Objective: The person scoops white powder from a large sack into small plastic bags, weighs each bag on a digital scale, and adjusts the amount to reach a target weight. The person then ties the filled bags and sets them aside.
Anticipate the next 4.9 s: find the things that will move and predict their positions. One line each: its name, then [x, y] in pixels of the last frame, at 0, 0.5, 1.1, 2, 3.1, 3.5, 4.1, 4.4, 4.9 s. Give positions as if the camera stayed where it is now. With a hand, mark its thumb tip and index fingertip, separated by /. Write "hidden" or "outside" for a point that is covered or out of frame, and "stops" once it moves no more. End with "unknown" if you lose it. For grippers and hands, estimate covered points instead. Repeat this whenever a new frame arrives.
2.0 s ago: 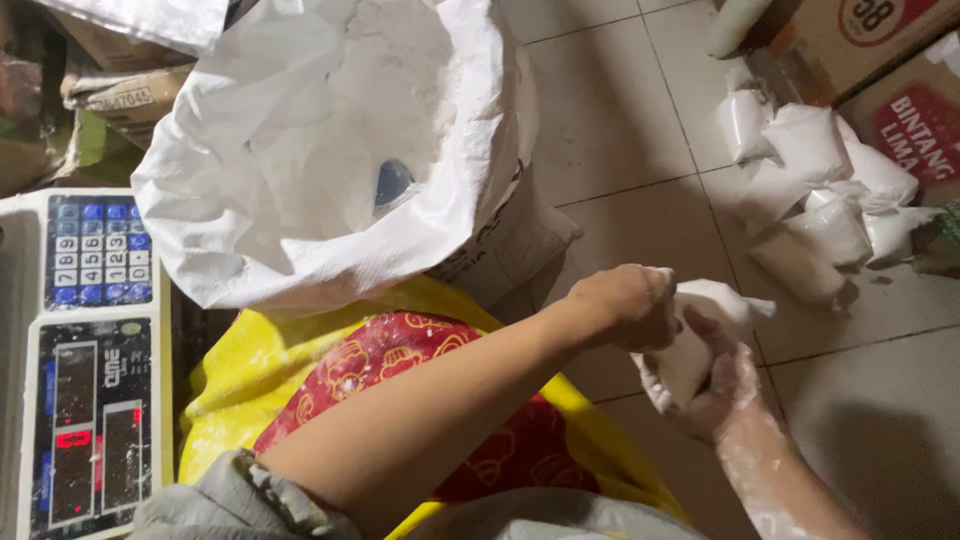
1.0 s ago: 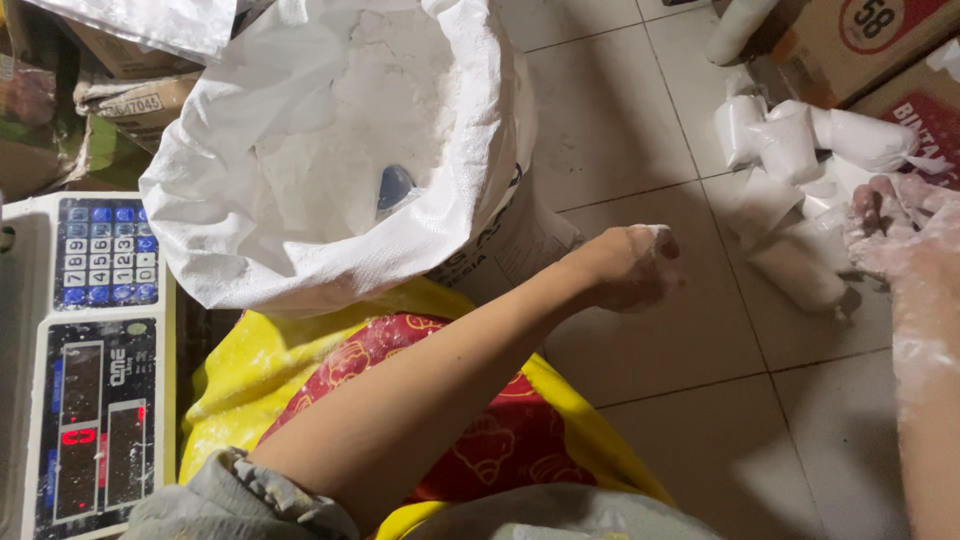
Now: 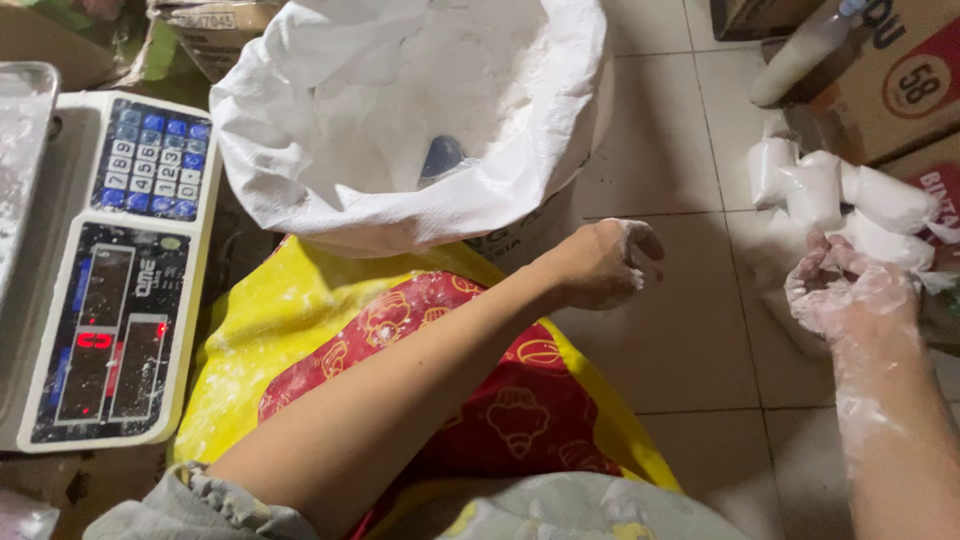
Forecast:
left hand: [633, 277]/[654, 259] [599, 270]/[594, 244] [488, 262]/[487, 238] [290, 377]/[246, 350] [287, 466]/[263, 417] [223, 508]/[221, 469] [196, 394]/[196, 335] [205, 384]/[199, 333] [123, 275]/[128, 241]
right hand: [841, 250]/[836, 237] [771, 207]/[760, 190] [623, 187]/[615, 178] [353, 353]/[336, 300] [349, 410]/[312, 390] [246, 350]/[199, 339] outside outside [144, 42]/outside

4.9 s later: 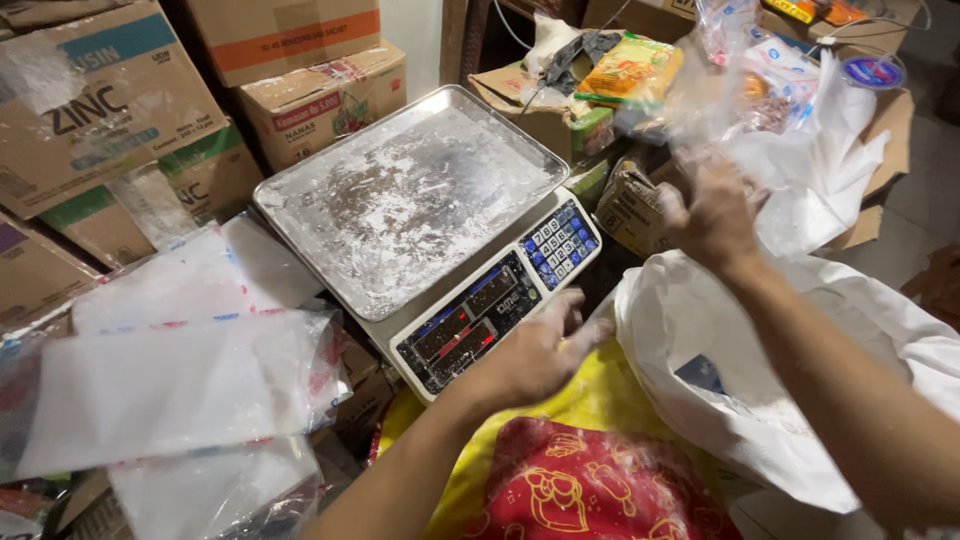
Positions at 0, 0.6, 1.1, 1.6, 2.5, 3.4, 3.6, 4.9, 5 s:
clear plastic bag: [702, 120] [623, 275] [647, 207] [589, 274] [611, 291] [655, 289] [660, 303] [606, 275] [611, 282]
left hand: [613, 321]/[579, 285] [568, 278]/[539, 286] [480, 232]/[462, 227] [542, 251]/[532, 261] [541, 298]/[559, 300] [617, 351]/[588, 299] [577, 282]/[566, 257] [549, 293]/[563, 220] [580, 293]/[563, 244]
right hand: [662, 193]/[679, 153] [672, 202]/[665, 155] [835, 172]/[862, 138] [633, 235]/[635, 220] [677, 323]/[654, 315] [758, 286]/[745, 252] [748, 277]/[719, 249] [652, 310]/[640, 272] [700, 288]/[706, 273]

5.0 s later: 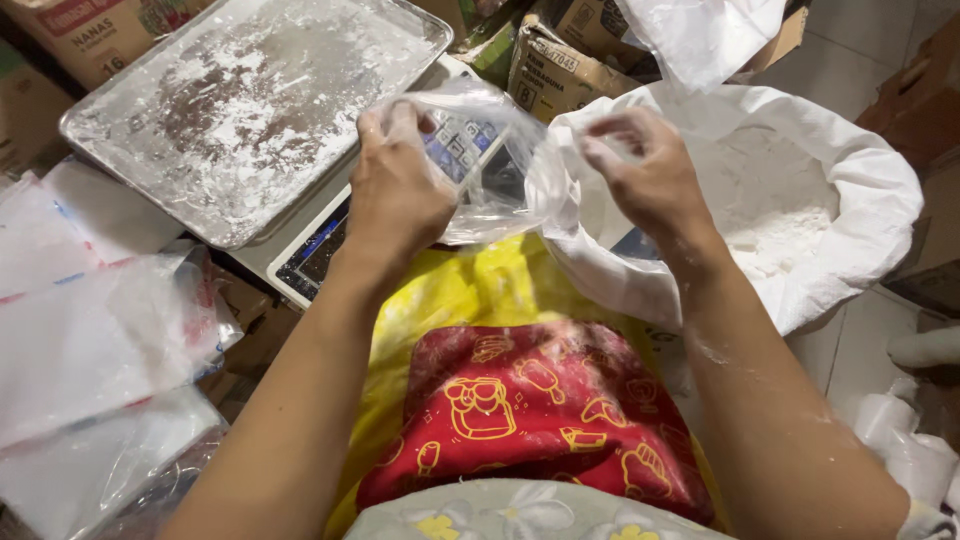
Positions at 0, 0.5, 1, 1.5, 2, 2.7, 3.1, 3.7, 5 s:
clear plastic bag: [480, 162] [518, 173] [531, 178] [538, 176] [540, 183] [548, 194] [562, 195] [575, 172] [591, 148]
translucent plastic scoop: hidden hidden hidden [660, 195] [734, 188] [736, 228] [682, 254] [688, 216] [687, 35]
left hand: [451, 181]/[423, 128] [437, 180]/[452, 150] [449, 187]/[461, 163] [463, 189]/[475, 164] [468, 195]/[481, 166] [472, 207]/[502, 180] [485, 209]/[528, 147] [512, 177]/[550, 101] [614, 62]/[653, 18]
right hand: [586, 153]/[594, 135] [605, 210]/[601, 204] [586, 216]/[615, 183] [678, 225]/[680, 139] [736, 182]/[702, 157] [730, 232]/[757, 181] [689, 267]/[691, 242] [740, 185]/[727, 187] [650, 79]/outside

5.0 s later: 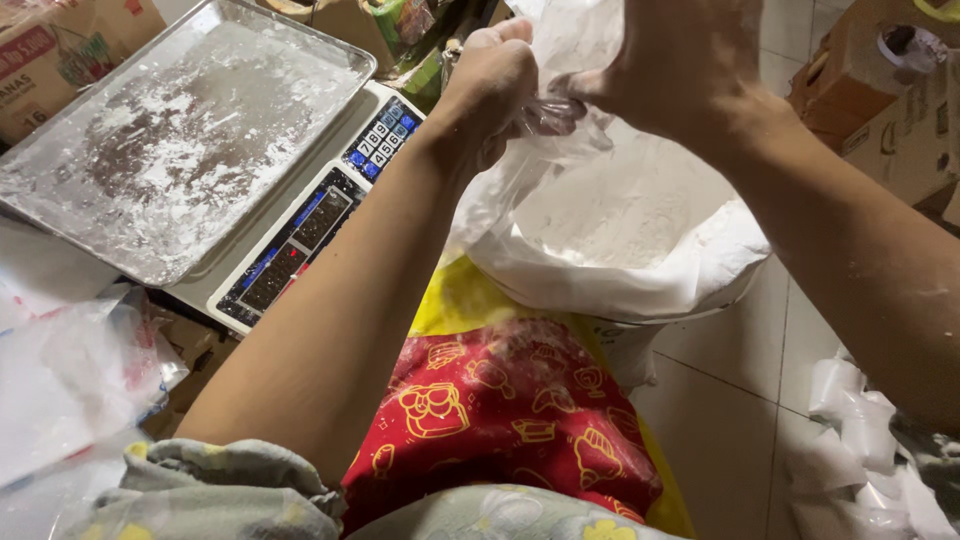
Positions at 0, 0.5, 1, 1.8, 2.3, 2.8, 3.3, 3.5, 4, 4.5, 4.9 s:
clear plastic bag: [518, 158] [543, 138] [521, 142] [534, 141] [541, 139] [535, 148] [519, 157] [506, 158] [523, 167] [515, 173] [515, 168]
translucent plastic scoop: [585, 45] [616, 47] [649, 116] [676, 173] [639, 214] [633, 244] [633, 201] [656, 163] [649, 87] [573, 31] [583, 35]
left hand: [523, 76]/[557, 32] [528, 82]/[527, 8] [512, 91]/[525, 21] [520, 102]/[531, 18] [517, 110]/[521, 26] [506, 116]/[515, 23] [503, 113]/[500, 27] [505, 94]/[520, 24] [548, 78]/[565, 45] [545, 85]/outside [532, 86]/outside
right hand: [560, 88]/outside [643, 40]/outside unknown

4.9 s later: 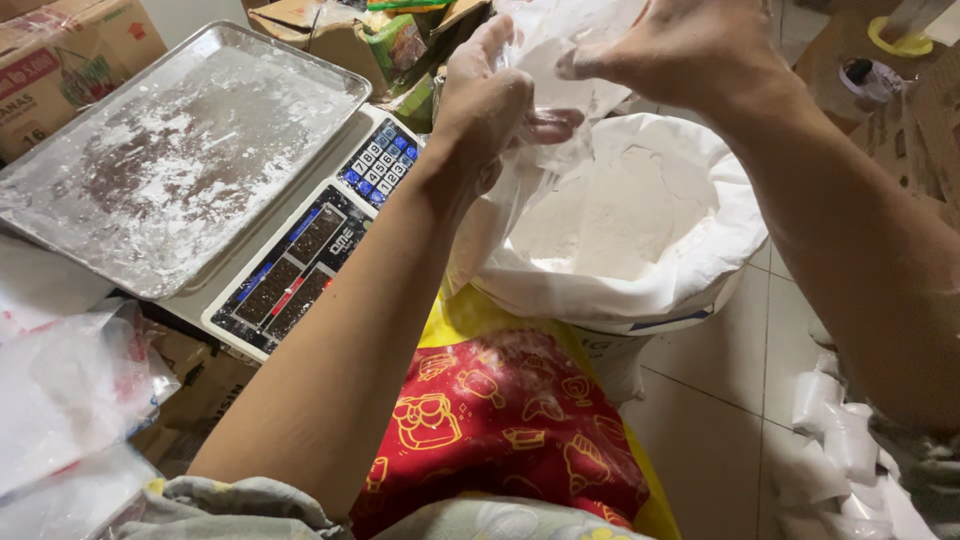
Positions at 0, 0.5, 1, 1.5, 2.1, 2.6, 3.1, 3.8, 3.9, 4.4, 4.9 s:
translucent plastic scoop: [567, 57] [571, 61] [671, 100] [646, 186] [621, 238] [619, 246] [622, 228] [663, 86] [621, 65] [559, 16] [558, 32]
left hand: [522, 103]/[510, 14] [509, 95]/outside [491, 94]/[489, 17] [494, 105]/[501, 70] [509, 110]/[518, 32] [506, 107]/[512, 35] [496, 108]/[498, 25] [506, 82]/[498, 20] [511, 70]/[525, 19] [518, 46]/[538, 8] [491, 49]/outside
right hand: [560, 72]/[612, 76] [596, 44]/[636, 18] [697, 79]/[724, 55] [630, 214]/[663, 139] [636, 249]/[635, 177] [634, 246]/[630, 232] [666, 205]/[671, 213] [722, 51]/[725, 34] [683, 6]/outside [547, 60]/[598, 4] [579, 15]/outside

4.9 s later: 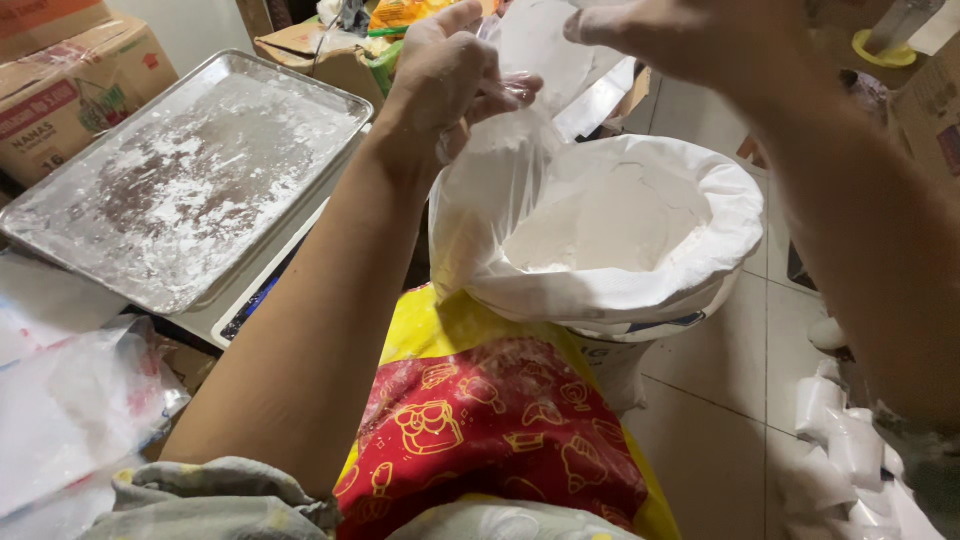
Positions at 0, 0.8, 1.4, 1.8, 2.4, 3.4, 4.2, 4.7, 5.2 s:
clear plastic bag: [492, 187] [482, 188] [434, 101] [247, 14] [234, 106] [210, 93] [185, 102] stops
translucent plastic scoop: [547, 52] [642, 208] [588, 258] [588, 258] hidden hidden hidden hidden hidden
left hand: [483, 70]/[481, 3] [467, 82]/[459, 12] outside outside outside outside [22, 130]/[44, 115] [422, 190]/[431, 183] [539, 311]/[559, 248]
right hand: [566, 37]/[612, 8] [621, 123]/[657, 124] outside outside outside outside [336, 138]/[337, 135] [459, 168]/[464, 162] [600, 250]/[612, 227]

